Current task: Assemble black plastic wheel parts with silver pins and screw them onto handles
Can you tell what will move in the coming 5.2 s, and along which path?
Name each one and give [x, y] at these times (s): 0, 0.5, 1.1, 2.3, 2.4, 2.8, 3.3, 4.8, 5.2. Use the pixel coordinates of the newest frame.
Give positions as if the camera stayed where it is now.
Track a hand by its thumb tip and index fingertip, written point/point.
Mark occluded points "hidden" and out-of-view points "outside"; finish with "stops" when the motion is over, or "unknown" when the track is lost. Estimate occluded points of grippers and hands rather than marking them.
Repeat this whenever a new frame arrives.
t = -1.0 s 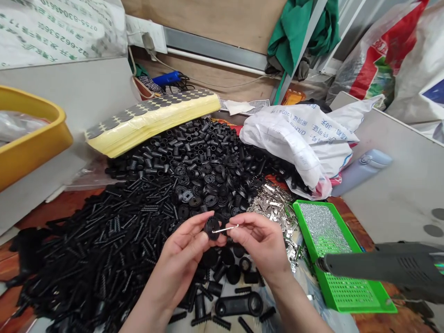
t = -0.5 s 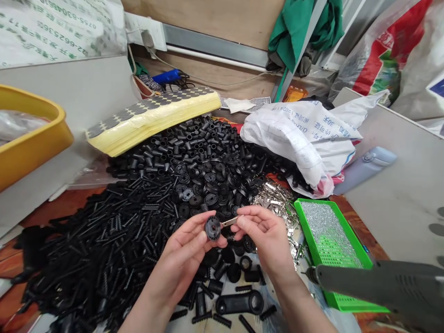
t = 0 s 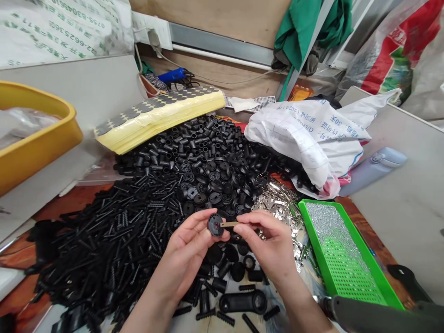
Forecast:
black plastic wheel: [216, 225] [218, 225] [221, 227] [223, 230] [221, 232] [220, 232] [221, 231] stops
flat silver pin: [230, 225] [227, 229] [229, 233] [225, 233] [224, 233] [215, 231] [215, 230] hidden hidden
left hand: [213, 228]/[216, 212] [216, 229]/[216, 213] [222, 233]/[221, 216] [225, 236]/[223, 220] [225, 237]/[224, 223] [225, 238]/[224, 223] [225, 237]/[225, 218] [224, 235]/[221, 219] [224, 235]/[221, 219]
right hand: [237, 225]/[237, 223] [235, 232]/[231, 233] [225, 234]/[226, 236] [229, 234]/[227, 239] [229, 234]/[227, 239] [226, 236]/[224, 241] [226, 227]/[226, 244] [225, 230]/[223, 230] [229, 230]/[225, 233]

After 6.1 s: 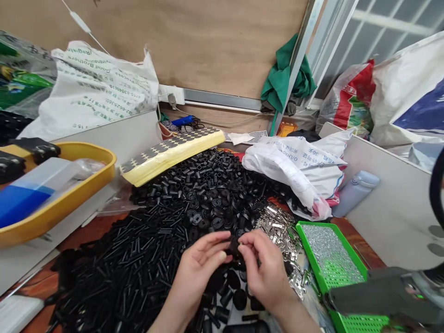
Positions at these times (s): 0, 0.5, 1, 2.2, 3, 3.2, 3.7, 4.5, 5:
black plastic wheel: [234, 245] [304, 219] [315, 220] [278, 246] [272, 245] [270, 246] [262, 248] [261, 252] [280, 251]
flat silver pin: hidden hidden hidden [273, 249] [268, 249] [265, 249] [258, 250] [257, 253] hidden
left hand: [228, 248]/[226, 232] [257, 202]/[263, 201] [261, 198]/[259, 195] [277, 254]/[273, 249] [266, 247]/[266, 241] [263, 247]/[261, 240] [260, 251]/[256, 243] [261, 255]/[255, 245] [250, 294]/[258, 295]
right hand: [249, 244]/[241, 247] [312, 221]/[307, 221] [321, 222]/[317, 223] [285, 243]/[283, 247] [278, 243]/[275, 242] [276, 243]/[273, 243] [271, 249]/[268, 250] [269, 252]/[264, 251] [284, 250]/[287, 255]

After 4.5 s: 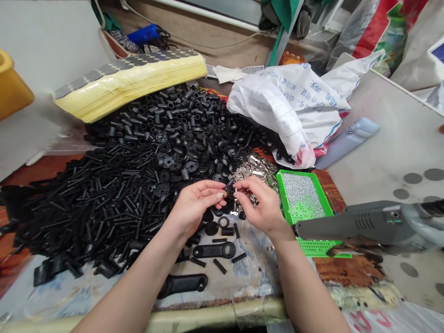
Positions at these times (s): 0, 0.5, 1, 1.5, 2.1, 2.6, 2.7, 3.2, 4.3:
black plastic wheel: [230, 193] [249, 192] [247, 196] [240, 198] [237, 199] [236, 197] [236, 197] [232, 199] [236, 197]
left hand: [230, 195]/[226, 188] [218, 227]/[225, 228] [224, 228]/[235, 225] [195, 244]/[204, 235] [190, 221]/[194, 227] [191, 223]/[199, 220] [190, 224]/[197, 220] [162, 214]/[177, 214] [168, 238]/[180, 235]
right hand: [238, 193]/[233, 192] [254, 192]/[255, 195] [250, 195]/[250, 201] [244, 197]/[244, 202] [242, 197]/[242, 202] [242, 196]/[242, 203] [242, 196]/[242, 202] [238, 199]/[237, 205] [241, 196]/[240, 202]

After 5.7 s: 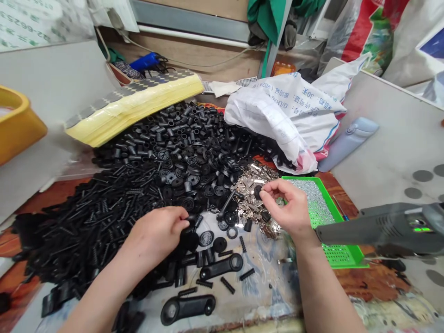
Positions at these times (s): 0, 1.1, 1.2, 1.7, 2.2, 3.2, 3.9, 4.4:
black plastic wheel: [258, 192] [253, 196] [250, 200] [245, 203] [242, 208] [228, 238] [269, 289] [259, 300]
left hand: [186, 217]/[188, 219] [171, 244]/[185, 228] [165, 241]/[178, 226] [158, 278]/[160, 275] [150, 259]/[157, 266] [190, 307]/[194, 312] [200, 277]/[204, 285] [180, 261]/[192, 260]
right hand: [264, 193]/[263, 197] [259, 195]/[259, 200] [257, 197]/[257, 200] [253, 200]/[253, 204] [250, 202]/[250, 203] [236, 228]/[238, 233] [276, 283]/[274, 290] [257, 216]/[257, 216]

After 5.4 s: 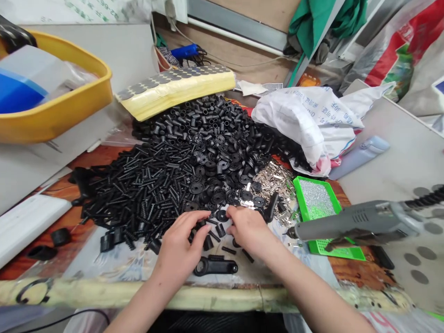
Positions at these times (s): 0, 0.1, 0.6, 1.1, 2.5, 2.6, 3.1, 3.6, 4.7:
small black plastic ring: hidden hidden [212, 225] [214, 232] [212, 211] [213, 213] [216, 221] [219, 221] [207, 228]
left hand: [207, 223]/[211, 217] [208, 223]/[211, 218] [217, 227]/[216, 223] [217, 238]/[214, 231] [219, 213]/[219, 205] [218, 217]/[219, 207] [220, 227]/[221, 213] [219, 229]/[223, 213] [214, 230]/[214, 222]
right hand: [231, 227]/[227, 218] [232, 228]/[227, 220] [223, 208]/[216, 213] [222, 206]/[223, 208] [240, 190]/[242, 194] [240, 191]/[242, 196] [232, 209]/[229, 209] [238, 213]/[234, 216] [218, 230]/[210, 233]

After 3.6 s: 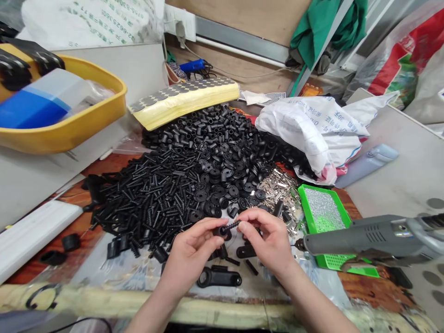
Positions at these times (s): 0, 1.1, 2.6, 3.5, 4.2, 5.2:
small black plastic ring: [223, 230] [211, 237] [214, 244] [221, 248] [210, 241] [237, 237]
black ribbed rod: [232, 225] hidden [221, 243] [226, 247] [219, 240] hidden
left hand: [223, 238]/[227, 222] [218, 239]/[218, 231] [214, 246]/[225, 241] [220, 249]/[232, 243] [215, 247]/[217, 234] [240, 241]/[234, 232]
right hand: [243, 223]/[239, 225] [222, 240]/[214, 242] [225, 241]/[226, 252] [229, 246]/[231, 255] [226, 244]/[220, 241] [304, 284]/[302, 283]

